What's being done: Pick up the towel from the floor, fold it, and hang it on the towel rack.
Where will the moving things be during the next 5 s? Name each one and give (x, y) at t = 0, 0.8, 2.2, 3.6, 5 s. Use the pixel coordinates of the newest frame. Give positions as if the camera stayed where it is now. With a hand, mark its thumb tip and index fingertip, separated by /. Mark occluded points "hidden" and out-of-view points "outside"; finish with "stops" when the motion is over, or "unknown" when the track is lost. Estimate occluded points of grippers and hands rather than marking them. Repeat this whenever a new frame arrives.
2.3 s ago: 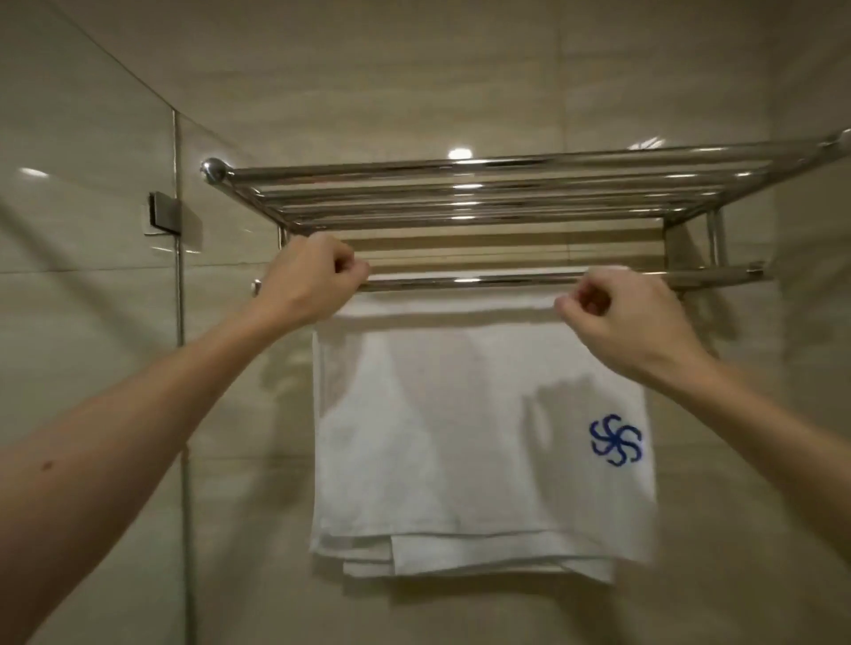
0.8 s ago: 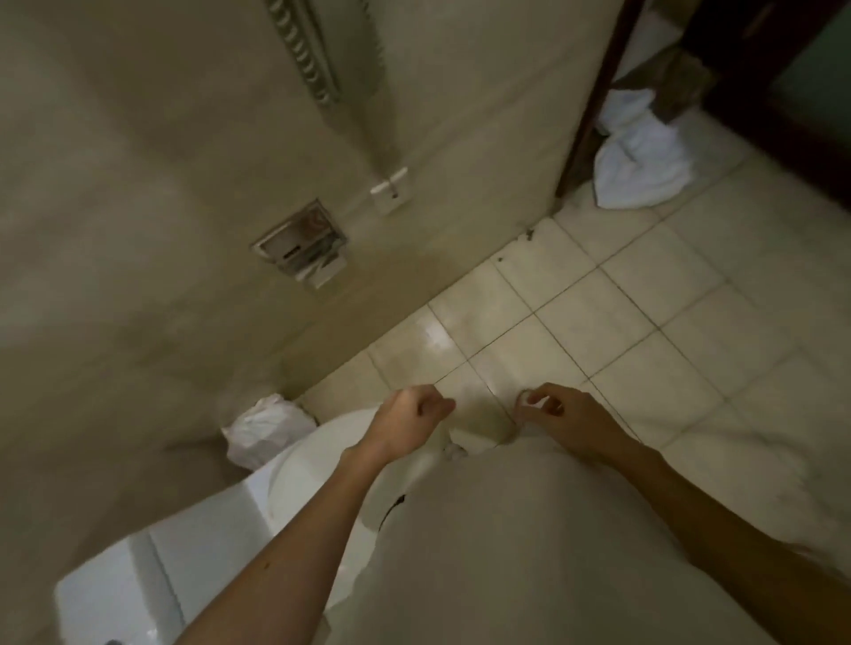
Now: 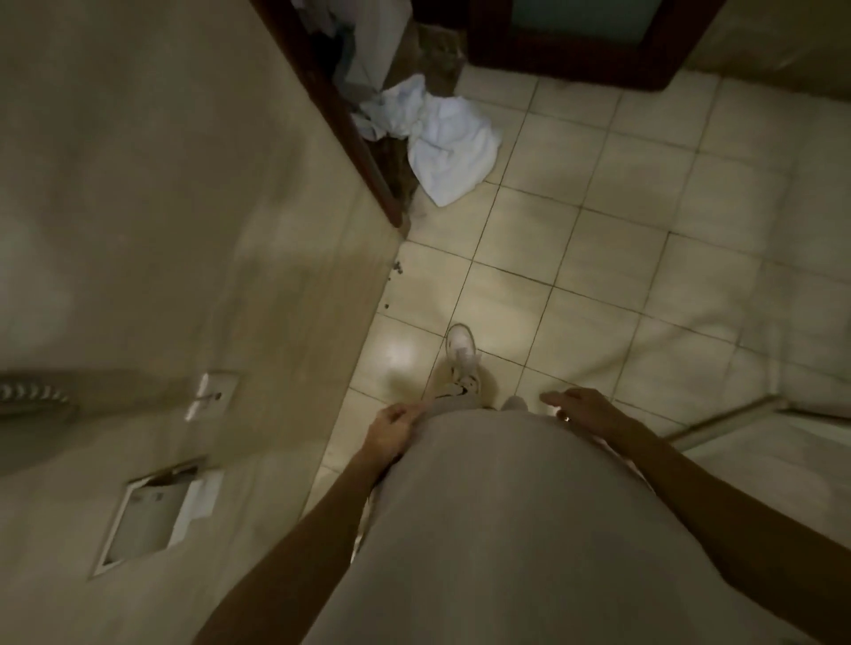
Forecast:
white towel: (444, 140) (444, 140) (444, 140) outside (482, 94)
left hand: (425, 405)/(426, 424) (457, 107)/(460, 122) (435, 181)/(427, 191) outside (371, 22)/(391, 32)
right hand: (540, 394)/(549, 409) (598, 175)/(594, 194) (466, 152)/(477, 137) outside (547, 29)/(498, 76)

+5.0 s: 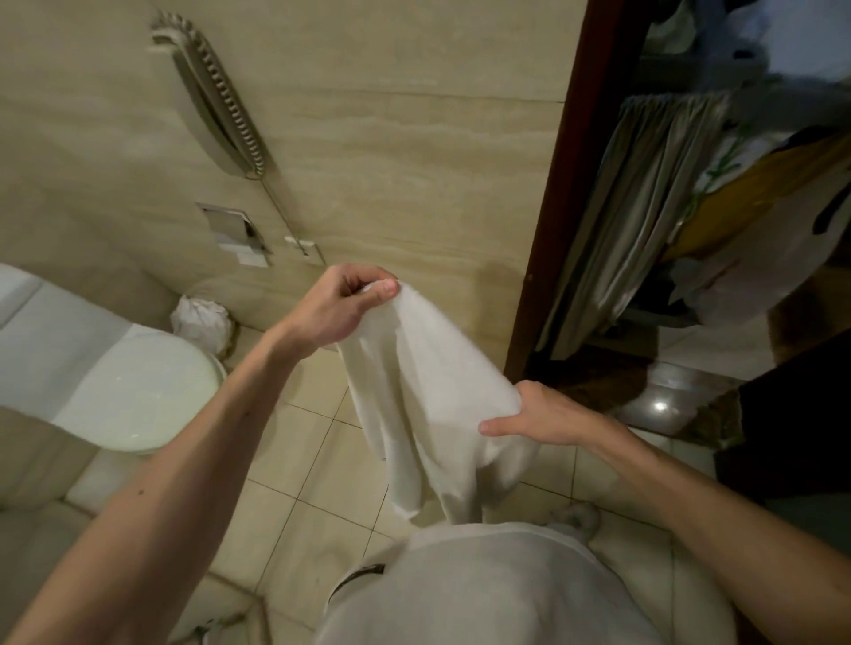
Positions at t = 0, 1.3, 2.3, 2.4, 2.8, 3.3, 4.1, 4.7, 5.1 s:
white towel: (439, 392) (435, 381) (433, 379) (450, 385) (452, 393) (459, 384) (412, 449) (375, 372) (396, 393)
left hand: (398, 283)/(403, 299) (401, 277)/(422, 325) (342, 271)/(354, 292) (377, 311)/(388, 328) (458, 483)/(445, 473) (477, 488)/(451, 452) (404, 348)/(399, 385) (339, 256)/(343, 278) (348, 257)/(366, 269)
right hand: (472, 435)/(493, 418) (441, 439)/(471, 388) (433, 374)/(436, 380) (438, 325)/(435, 332) (436, 285)/(436, 302) (454, 264)/(457, 281) (434, 294)/(433, 307) (426, 377)/(446, 384) (382, 338)/(409, 375)

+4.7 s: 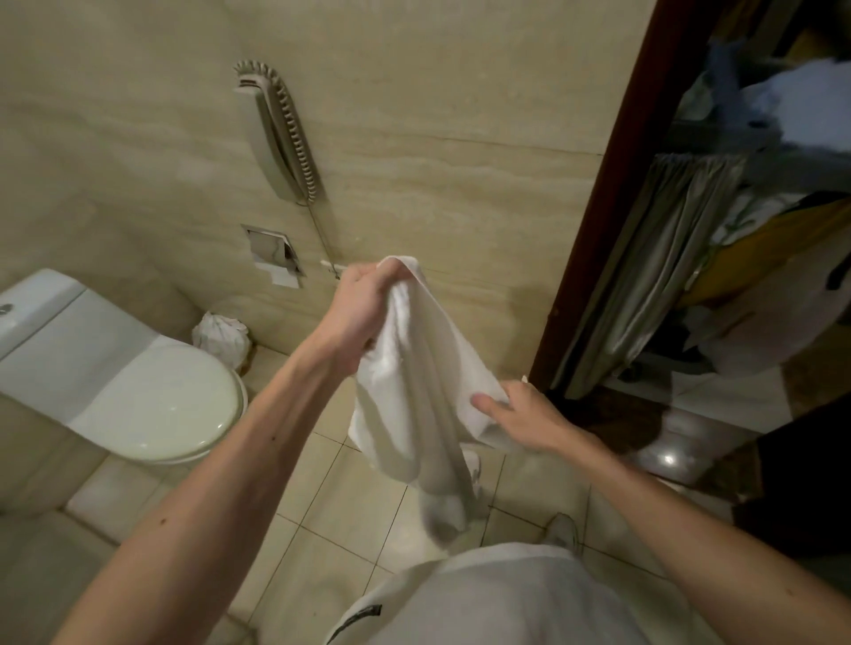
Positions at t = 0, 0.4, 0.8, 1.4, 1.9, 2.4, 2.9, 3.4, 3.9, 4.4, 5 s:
white towel: (419, 386) (441, 405) (457, 419) (473, 399) (481, 399) (490, 435) (474, 440) (468, 437) (457, 446) (459, 447) (447, 434)
left hand: (407, 273)/(410, 293) (410, 275)/(423, 288) (459, 275)/(469, 292) (472, 418)/(474, 426) (435, 382)/(431, 399) (510, 376)/(506, 394) (494, 350)/(492, 372) (476, 350)/(476, 369) (458, 368)/(457, 384) (453, 376)/(456, 373) (426, 305)/(419, 343)
right hand: (467, 395)/(482, 404) (439, 350)/(462, 387) (426, 363)/(457, 384) (468, 328)/(467, 335) (498, 315)/(490, 329) (502, 316)/(509, 327) (467, 390)/(512, 404) (485, 371)/(475, 396) (474, 364)/(452, 378) (476, 371)/(451, 372) (492, 409)/(495, 380)

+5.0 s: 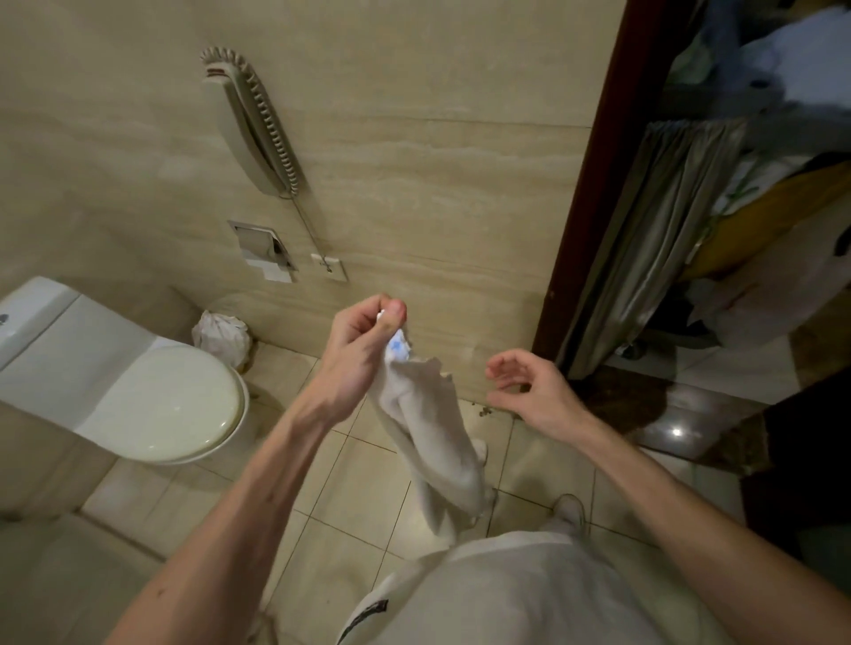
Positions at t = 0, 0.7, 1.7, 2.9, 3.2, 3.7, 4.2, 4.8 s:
white towel: (432, 432) (432, 442) (414, 249) (442, 311) (439, 367) (434, 348) (434, 406) (453, 376)
left hand: (405, 299)/(399, 339) (384, 294)/(368, 343) outside/(236, 35) (267, 111)/(221, 152) (465, 264)/(464, 222) (449, 168)/(441, 210) (415, 255)/(404, 256) (369, 356)/(435, 377)
right hand: (483, 400)/(486, 371) (496, 492)/(494, 467) (579, 55)/(624, 66) (593, 91)/(592, 36) (485, 192)/(480, 132) (435, 403)/(432, 351) (455, 331)/(425, 357) (484, 263)/(440, 286)

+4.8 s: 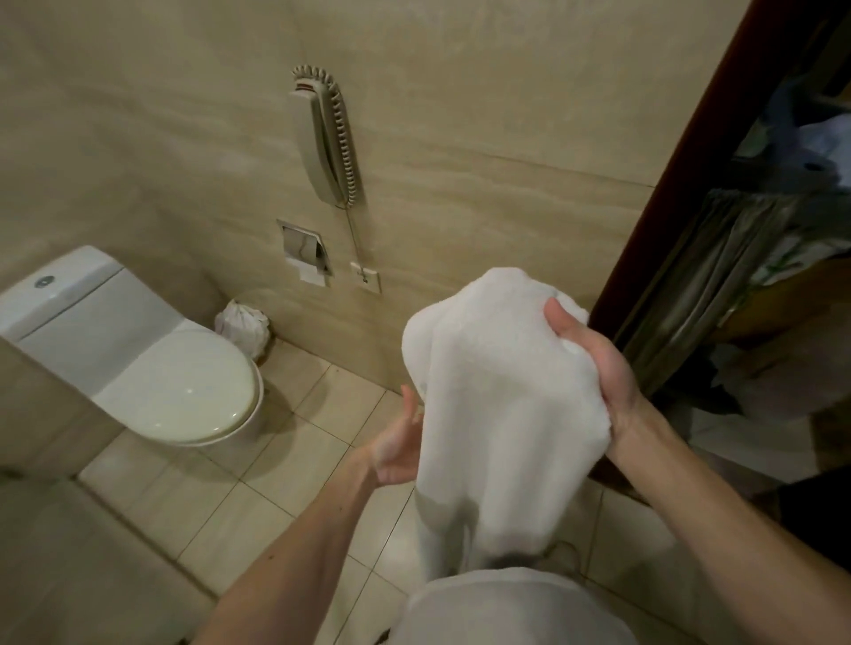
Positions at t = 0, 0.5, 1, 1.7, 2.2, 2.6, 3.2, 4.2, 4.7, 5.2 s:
white towel: (499, 406) (516, 402) (552, 373) (500, 447) (509, 444) (523, 430) (505, 433) (518, 414) (554, 405) (541, 373)
left hand: (413, 373)/(470, 402) (407, 369)/(429, 381) (508, 437)/(512, 415) (467, 355)/(490, 366) (476, 407)/(480, 427) (471, 413)/(465, 424) (369, 370)/(373, 382) (435, 354)/(443, 359) (455, 441)/(461, 414) (449, 328)/(450, 300)
right hand: (553, 304)/(508, 318) (600, 286)/(554, 297) (645, 268)/(582, 287) (537, 458)/(528, 436) (543, 384)/(519, 387) (575, 362)/(545, 364) (584, 357)/(560, 370) (632, 364)/(608, 358) (637, 328)/(616, 308) (694, 337)/(679, 307)

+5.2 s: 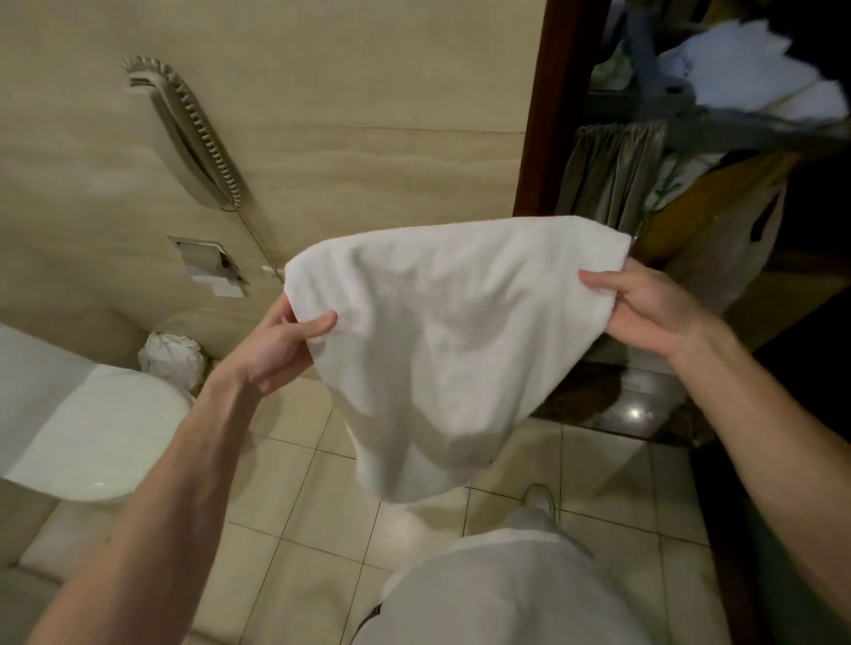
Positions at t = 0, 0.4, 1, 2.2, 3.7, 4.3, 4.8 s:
white towel: (445, 339) (423, 372) (393, 393) (278, 370) outside outside outside
left hand: (342, 315)/(344, 286) (302, 294)/(290, 302) (233, 297)/(227, 300) (120, 382)/(105, 370) outside unknown
right hand: (575, 273)/(560, 247) (533, 303)/(527, 305) (475, 300)/(475, 274) (336, 309)/(333, 280) outside outside outside

